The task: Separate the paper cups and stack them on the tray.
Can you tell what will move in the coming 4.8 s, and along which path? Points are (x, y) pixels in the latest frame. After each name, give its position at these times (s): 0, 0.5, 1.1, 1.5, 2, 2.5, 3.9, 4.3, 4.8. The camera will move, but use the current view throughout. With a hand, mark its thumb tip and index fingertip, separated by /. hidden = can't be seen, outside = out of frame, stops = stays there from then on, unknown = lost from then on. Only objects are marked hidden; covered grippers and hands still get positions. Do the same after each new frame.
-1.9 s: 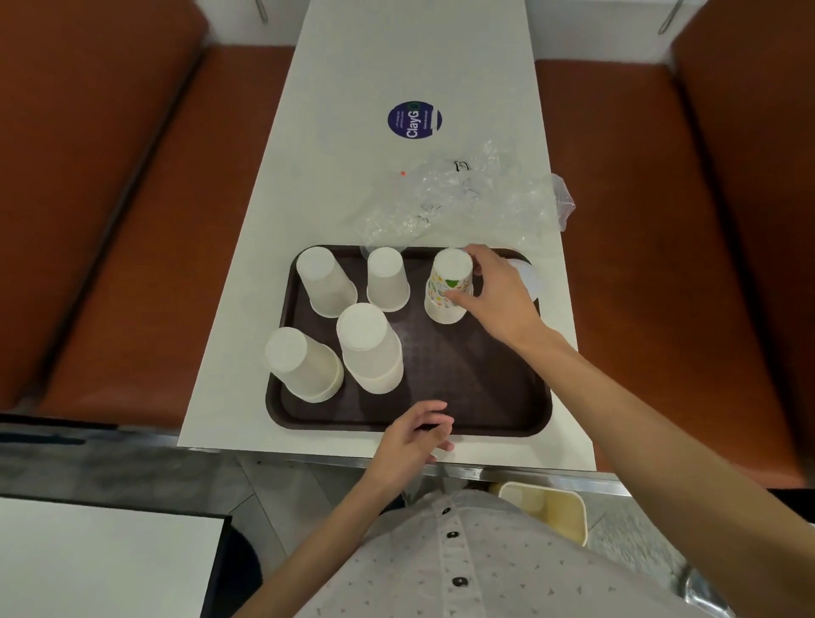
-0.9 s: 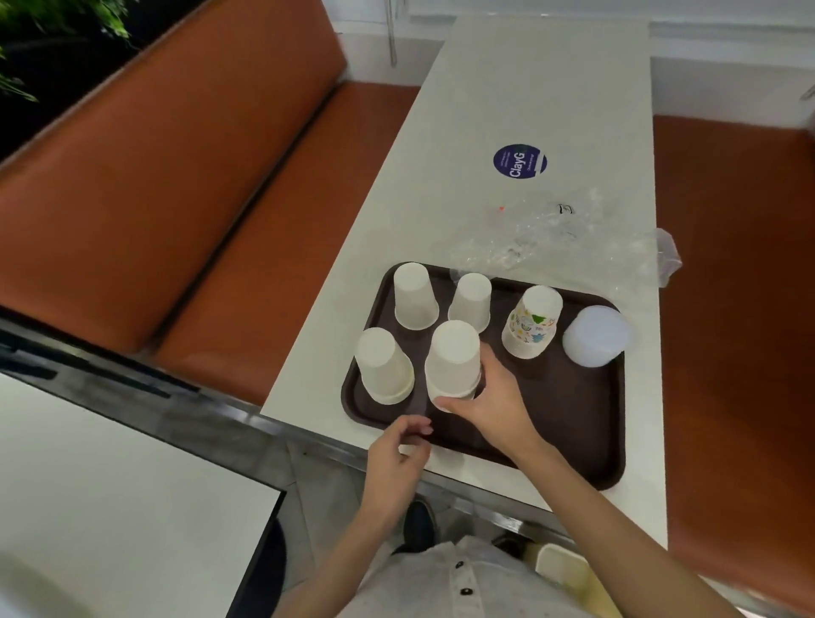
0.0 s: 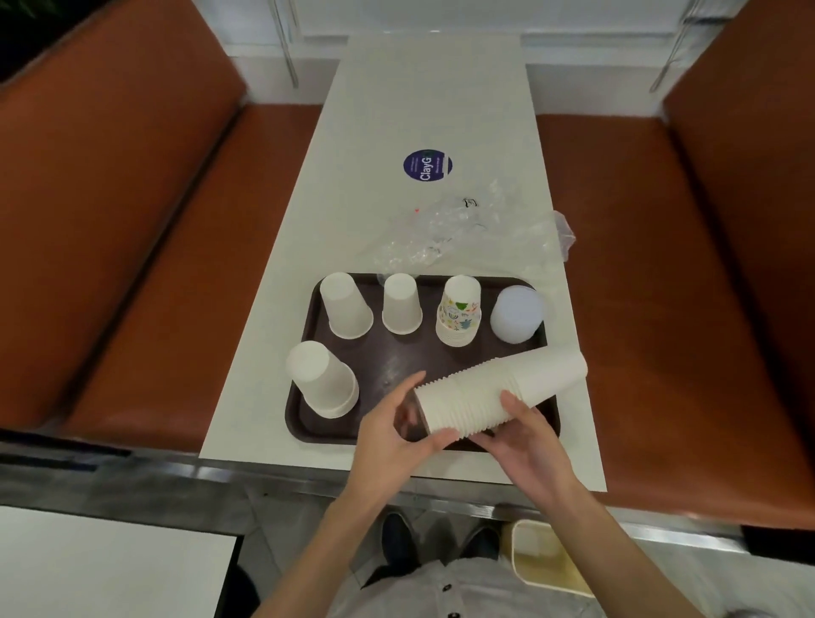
tall stack of white paper cups: (497, 390) (430, 409) (425, 397) (420, 384) (386, 375) (263, 249) (321, 270) (310, 273) (289, 285)
white paper cup: hidden hidden hidden hidden (439, 229) (384, 268) (377, 294) (377, 294) hidden
white paper cup: hidden hidden hidden hidden hidden hidden (348, 235) (402, 208) (382, 283)
left hand: (457, 431)/(427, 374) (401, 448)/(407, 427) (425, 390)/(434, 389) (415, 381)/(428, 377) (372, 368)/(394, 360) (262, 242)/(264, 240) (329, 269)/(321, 247) (315, 272)/(306, 254) (296, 282)/(287, 267)
right hand: (498, 399)/(487, 374) (453, 373)/(446, 360) (421, 344)/(418, 345) (419, 329)/(418, 332) (463, 230)/(461, 221) (392, 287)/(406, 243) (378, 227)/(381, 211) (438, 197)/(443, 179) (393, 288)/(380, 258)

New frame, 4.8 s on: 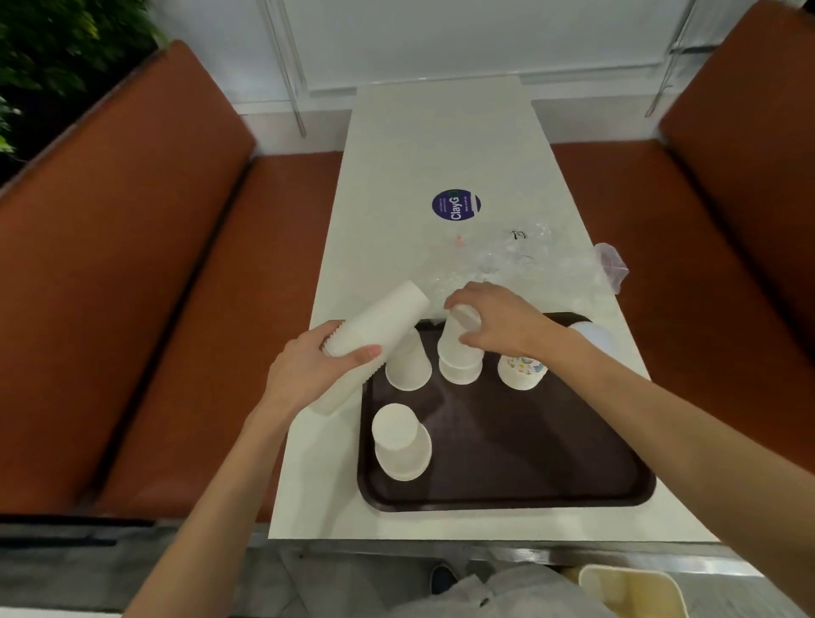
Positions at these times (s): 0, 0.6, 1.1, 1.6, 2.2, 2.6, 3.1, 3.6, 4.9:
tall stack of white paper cups: (364, 345) (383, 340) (378, 336) (369, 338) (378, 340) (391, 337) (376, 342) (371, 344) (368, 343)
white paper cup: (461, 336) (464, 356) (464, 356) (464, 356) hidden hidden hidden hidden hidden
white paper cup: hidden hidden (439, 288) (477, 304) (463, 352) (465, 353) (465, 353) (465, 353) hidden
white paper cup: hidden hidden hidden hidden hidden (424, 313) (449, 296) (482, 282) (461, 351)
left hand: (380, 345)/(355, 326) (396, 342)/(373, 323) (405, 328)/(380, 304) (382, 339)/(359, 318) (391, 341)/(369, 317) (409, 343)/(385, 314) (403, 345)/(377, 311) (380, 356)/(358, 327) (381, 356)/(357, 322)
right hand: (465, 338)/(446, 308) (451, 278)/(448, 270) (453, 270)/(454, 260) (478, 302)/(485, 264) (459, 347)/(453, 308) (436, 299)/(436, 277) (468, 278)/(465, 263) (501, 263)/(506, 238) (442, 329)/(443, 293)

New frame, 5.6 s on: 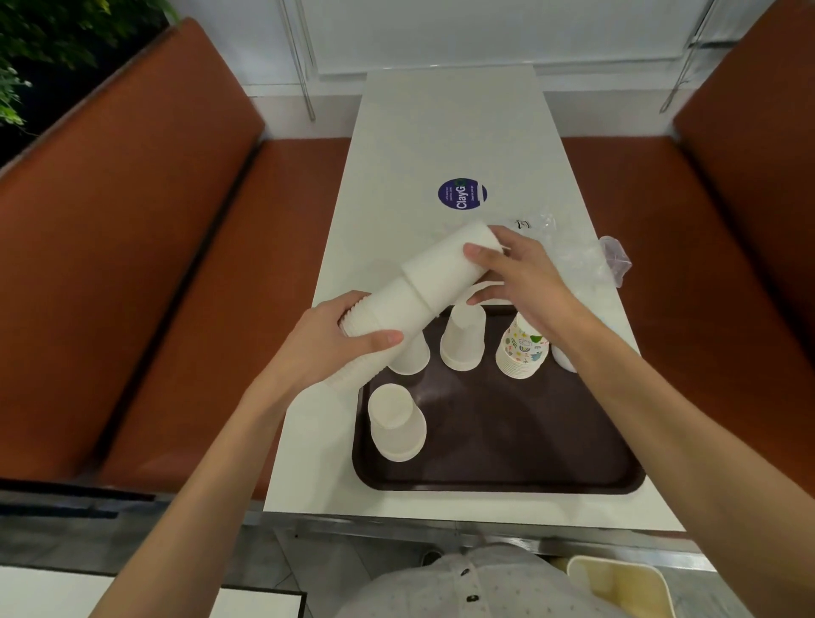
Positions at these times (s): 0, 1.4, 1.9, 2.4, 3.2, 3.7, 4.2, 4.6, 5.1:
tall stack of white paper cups: (378, 329) (383, 311) (391, 326) (375, 321) (382, 325) (395, 317) (363, 328) (362, 325) (373, 321)
white paper cup: (451, 266) (462, 331) (462, 331) (462, 331) hidden hidden hidden hidden hidden
white paper cup: hidden hidden (436, 247) (480, 246) (461, 333) (462, 333) (462, 333) hidden hidden
white paper cup: hidden hidden hidden hidden hidden (418, 282) (483, 255) (466, 314) (460, 337)
left hand: (401, 332)/(384, 304) (390, 313)/(381, 302) (411, 304)/(400, 300) (386, 316)/(371, 313) (389, 320)/(380, 315) (402, 315)/(390, 307) (372, 328)/(361, 318) (373, 326)/(360, 317) (389, 324)/(370, 312)
right hand: (465, 250)/(462, 237) (465, 253)/(456, 244) (444, 243)/(451, 230) (482, 242)/(507, 214) (467, 323)/(464, 305) (430, 267)/(432, 248) (495, 244)/(515, 211) (473, 323)/(477, 282) (463, 303)/(464, 274)

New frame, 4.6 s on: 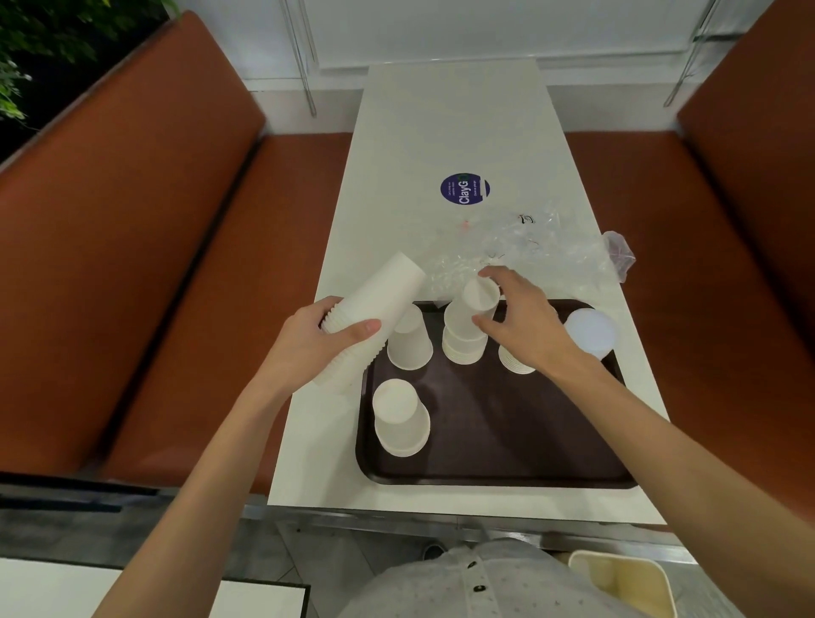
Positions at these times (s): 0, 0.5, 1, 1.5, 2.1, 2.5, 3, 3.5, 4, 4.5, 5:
tall stack of white paper cups: (367, 320) (378, 315) (405, 316) (387, 316) (384, 314) (391, 306) (420, 308) (404, 320) (393, 307) (389, 306) (396, 312)
white paper cup: (471, 308) (465, 331) (465, 331) (465, 331) hidden hidden hidden hidden hidden hidden hidden
white paper cup: hidden hidden (428, 284) (500, 240) (473, 312) (468, 332) (468, 332) (468, 332) (468, 332) hidden hidden
white paper cup: hidden hidden hidden hidden hidden hidden (445, 278) (479, 258) (498, 274) (470, 308) (464, 330)
left hand: (377, 321)/(364, 311) (394, 318)/(375, 306) (414, 317)/(400, 303) (404, 316)/(385, 305) (399, 311)/(383, 301) (401, 300)/(386, 294) (436, 309)/(418, 288) (432, 317)/(413, 294) (410, 315)/(386, 293) (398, 309)/(381, 288) (408, 317)/(387, 292)
right hand: (477, 318)/(481, 276) (467, 298)/(468, 269) (438, 278)/(441, 251) (519, 230)/(521, 215) (474, 323)/(475, 277) (460, 337)/(464, 276) (451, 287)/(460, 255) (490, 259)/(499, 239) (494, 288)/(522, 232) (478, 325)/(478, 271) (477, 346)/(459, 309)

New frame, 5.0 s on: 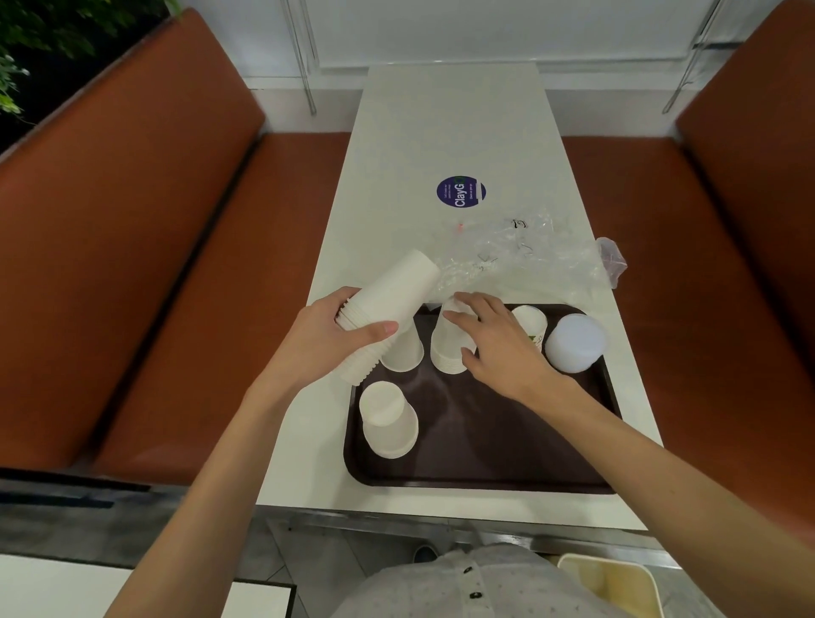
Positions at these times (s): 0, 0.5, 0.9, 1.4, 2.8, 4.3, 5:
tall stack of white paper cups: (383, 315) (405, 318) (386, 329) (382, 320) (385, 305) (382, 314) (389, 320)
white paper cup: hidden (429, 291) (447, 271) (496, 249) (457, 331) (459, 339) hidden
white paper cup: hidden hidden hidden hidden hidden (491, 276) (461, 322)
left hand: (395, 320)/(375, 295) (421, 331)/(399, 294) (414, 328)/(395, 292) (393, 328)/(373, 298) (394, 311)/(373, 281) (392, 311)/(377, 294) (401, 317)/(388, 302)
right hand: (466, 350)/(448, 313) (445, 283)/(448, 258) (458, 254)/(457, 238) (510, 236)/(531, 204) (448, 320)/(463, 272) (499, 268)/(515, 229) (463, 322)/(464, 281)

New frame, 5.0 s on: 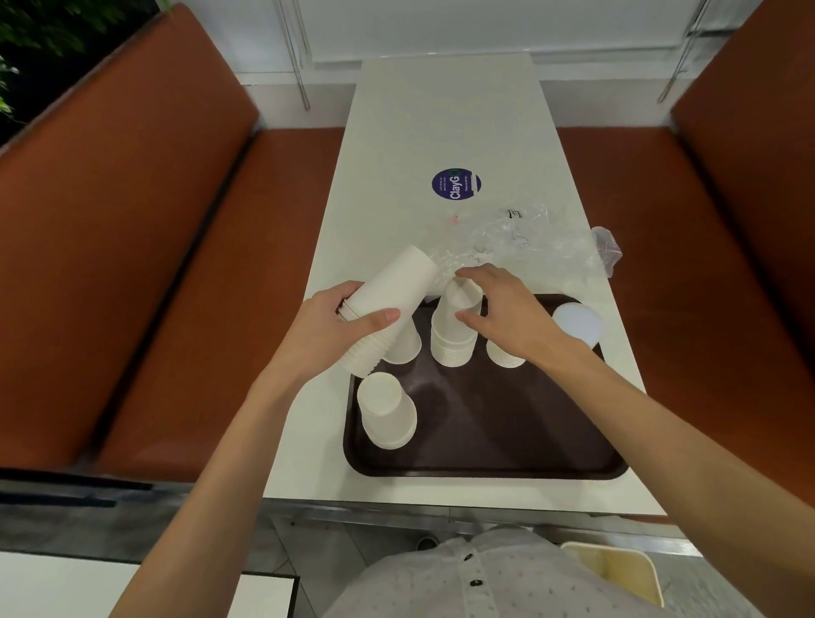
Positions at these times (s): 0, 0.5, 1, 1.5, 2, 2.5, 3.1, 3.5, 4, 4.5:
tall stack of white paper cups: (385, 310) (395, 307) (404, 314) (395, 329) (382, 326) (399, 313) (397, 312) (404, 305) (402, 311) (401, 319)
white paper cup: (457, 311) (456, 328) (456, 328) (456, 328) (456, 328) hidden hidden hidden hidden hidden
white paper cup: hidden hidden (430, 279) (466, 257) (490, 268) (458, 311) (455, 324) stops
white paper cup: hidden hidden hidden hidden hidden hidden hidden (418, 284) (430, 269) (436, 265)
left hand: (396, 307)/(384, 292) (404, 305)/(392, 292) (421, 301)/(415, 293) (414, 321)/(403, 315) (390, 318)/(388, 317) (407, 306)/(402, 305) (409, 303)/(402, 304) (414, 294)/(409, 297) (419, 297)/(411, 286) (427, 296)/(408, 294)
right hand: (459, 312)/(459, 271) (461, 267)/(459, 252) (444, 247)/(441, 235) (489, 222)/(491, 206) (487, 255)/(499, 219) (460, 310)/(453, 272) (453, 299)/(445, 263) (434, 261)/(428, 249) (449, 241)/(445, 226) (459, 234)/(455, 218)

